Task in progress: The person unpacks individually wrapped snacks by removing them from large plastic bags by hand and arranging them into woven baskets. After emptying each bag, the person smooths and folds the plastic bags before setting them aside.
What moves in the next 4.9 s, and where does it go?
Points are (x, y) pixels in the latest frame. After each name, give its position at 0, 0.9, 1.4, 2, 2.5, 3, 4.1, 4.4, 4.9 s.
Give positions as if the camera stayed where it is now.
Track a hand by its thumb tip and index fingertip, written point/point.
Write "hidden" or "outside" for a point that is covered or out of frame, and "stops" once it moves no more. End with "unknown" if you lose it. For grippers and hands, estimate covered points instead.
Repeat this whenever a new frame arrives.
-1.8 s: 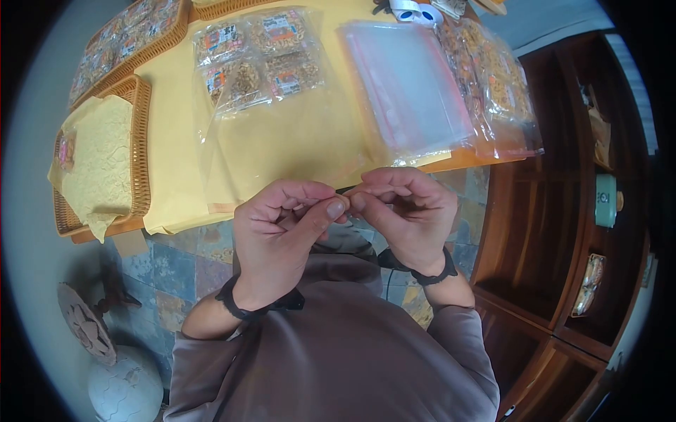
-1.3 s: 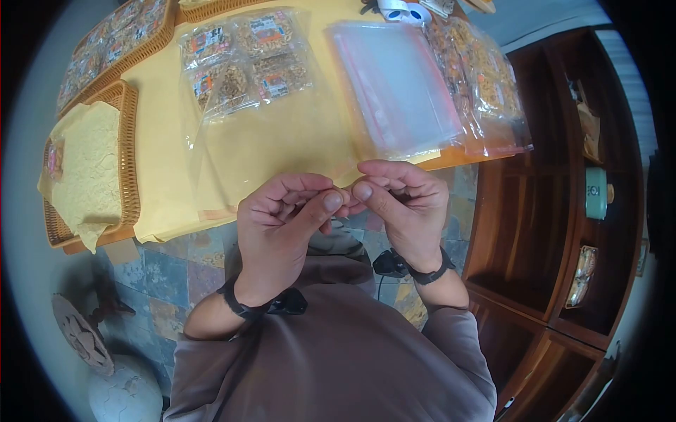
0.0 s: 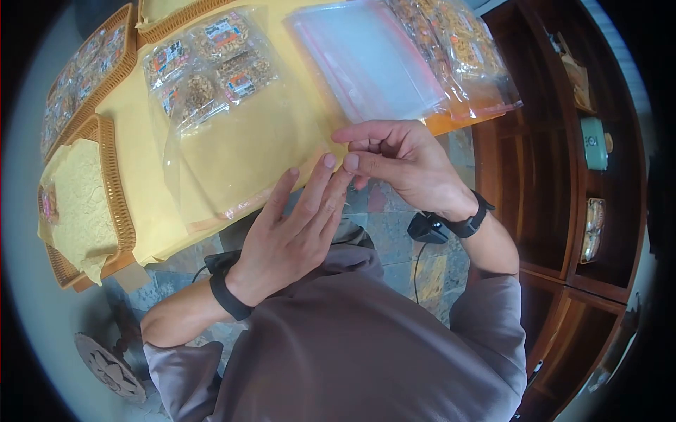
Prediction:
large clear plastic bag: (235, 124) (221, 115) (217, 112) (205, 108) (198, 105) (204, 101) stops
wrapped round nut snack: (190, 99) (190, 99) (181, 95) (107, 73) (67, 65) (82, 82) stops
left hand: (324, 215)/(332, 186) (308, 220)/(314, 193) (223, 129)/(209, 88) (249, 207)/(231, 148) (76, 77)/(74, 32) (80, 94)/(83, 73) (98, 46)/(87, 44) (99, 49)/(82, 50) (88, 47)/(77, 49)
right hand: (349, 159)/(335, 141) (395, 163)/(383, 145) (263, 148)/(278, 75) (274, 147)/(291, 85) (275, 145)/(287, 86) (275, 148)/(285, 97) (278, 145)/(282, 100) stops

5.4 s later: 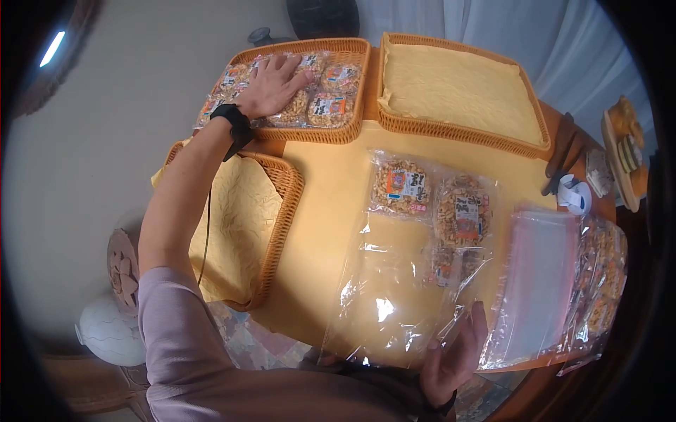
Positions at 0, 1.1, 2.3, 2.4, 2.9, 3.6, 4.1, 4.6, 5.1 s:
large clear plastic bag: (417, 262) (420, 287) (420, 279) (417, 283) (414, 289) (416, 280) (406, 282) (410, 291) (421, 287)
left hand: (309, 77)/(294, 57) (328, 229)/(350, 148) (254, 350)/(277, 308) (271, 358)/(297, 320) (293, 381)/(320, 360) (337, 416)/(360, 406) (374, 374)/(392, 379) (391, 354)/(402, 347) (428, 297)/(423, 272)
right hand: (439, 341)/(464, 314) (435, 341)/(462, 327) (434, 337)/(459, 323) (433, 337)/(458, 323) (435, 338)/(456, 325) (434, 339)/(455, 327) (437, 338)/(457, 324) (441, 343)/(463, 328) (442, 344)/(468, 327)

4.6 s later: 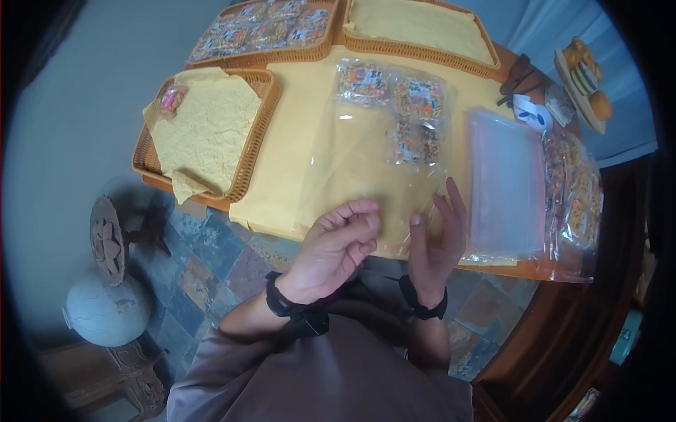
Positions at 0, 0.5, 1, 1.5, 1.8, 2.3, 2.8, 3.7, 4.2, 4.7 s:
wrapped round nut snack: (415, 141) (416, 144) (418, 144) (344, 279) (312, 20) (316, 30) (304, 35) stops
left hand: (367, 215)/(377, 208) (396, 169)/(389, 148) (399, 160)/(388, 160) (301, 256)/(309, 248) (263, 5)/(264, 14) (303, 43)/(301, 25) (317, 76)/(313, 29) (275, 37)/(256, 21) (305, 15)/(285, 3) (283, 7)/(269, 2)
right hand: (418, 216)/(436, 196) (419, 217)/(440, 193) (415, 217)/(438, 188) (423, 216)/(446, 186) (421, 214)/(442, 187) (422, 217)/(444, 188) (420, 218)/(443, 190) (423, 213)/(439, 187) (426, 217)/(445, 192) (440, 223)/(471, 194)

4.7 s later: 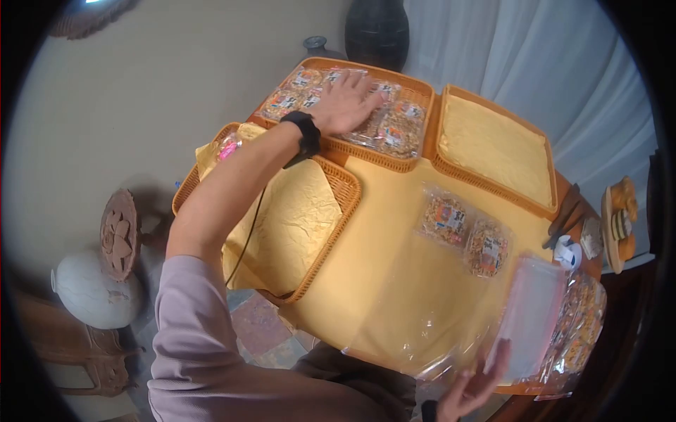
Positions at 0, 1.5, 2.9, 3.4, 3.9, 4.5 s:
left hand: (385, 98)/(365, 77) (372, 98)/(362, 76) (376, 105)/(371, 77) (325, 107)/(310, 82) (348, 102)/(344, 81) (346, 97)/(338, 83)
right hand: (468, 365)/(499, 345) (358, 170)/(381, 123) (359, 175)/(379, 125) (344, 115)/(369, 83) (332, 133)/(356, 99) (340, 124)/(367, 87)

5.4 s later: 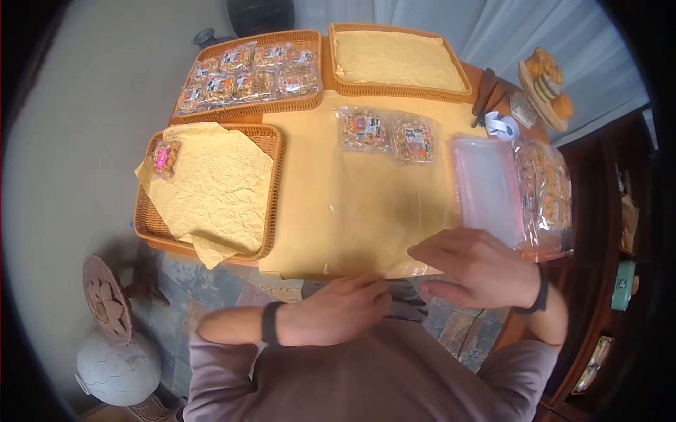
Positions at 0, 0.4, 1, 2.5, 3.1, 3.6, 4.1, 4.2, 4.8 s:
wrapped round nut snack: (413, 140) (413, 140) (417, 140) (296, 39) (299, 49) stops
left hand: (373, 308)/(386, 290) (414, 201)/(393, 177) (402, 152)/(406, 157) (284, 28)/(278, 36) (290, 39)/(282, 47) (287, 43)/(281, 48) (287, 45)/(282, 52) (289, 47)/(279, 53) (290, 46)/(274, 50)
right hand: (430, 282)/(419, 246) (432, 224)/(453, 189) (415, 244)/(434, 212) (417, 244)/(430, 219) (415, 238)/(428, 215) (414, 238)/(426, 214) (413, 236)/(424, 215) (412, 236)/(425, 216) (424, 240)/(442, 212)

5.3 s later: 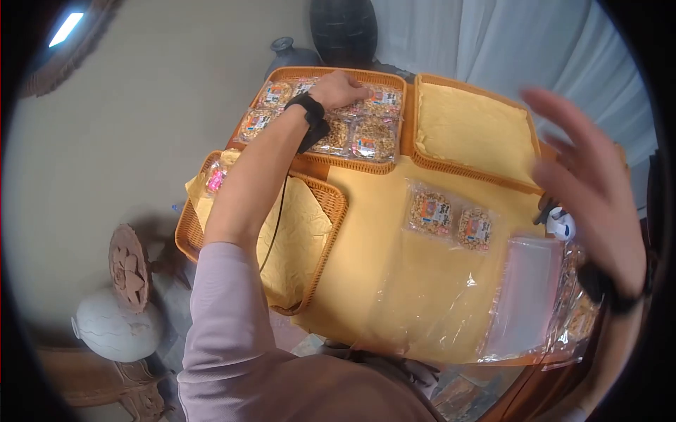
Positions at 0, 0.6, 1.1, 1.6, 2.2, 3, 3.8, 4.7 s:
left hand: (372, 95)/(355, 92) (365, 93)/(357, 93) (358, 101)/(348, 89) (363, 97)/(352, 95) (368, 95)/(348, 91) (355, 125)/(341, 95) (341, 115)/(314, 87) (340, 210)/(340, 185)
right hand: (541, 171)/(539, 105) (374, 115)/(373, 88) (375, 116)/(376, 94) (378, 115)/(377, 94) (358, 120)/(376, 95) (356, 140)/(375, 102) (356, 146)/(372, 107) (423, 235)/(443, 149)

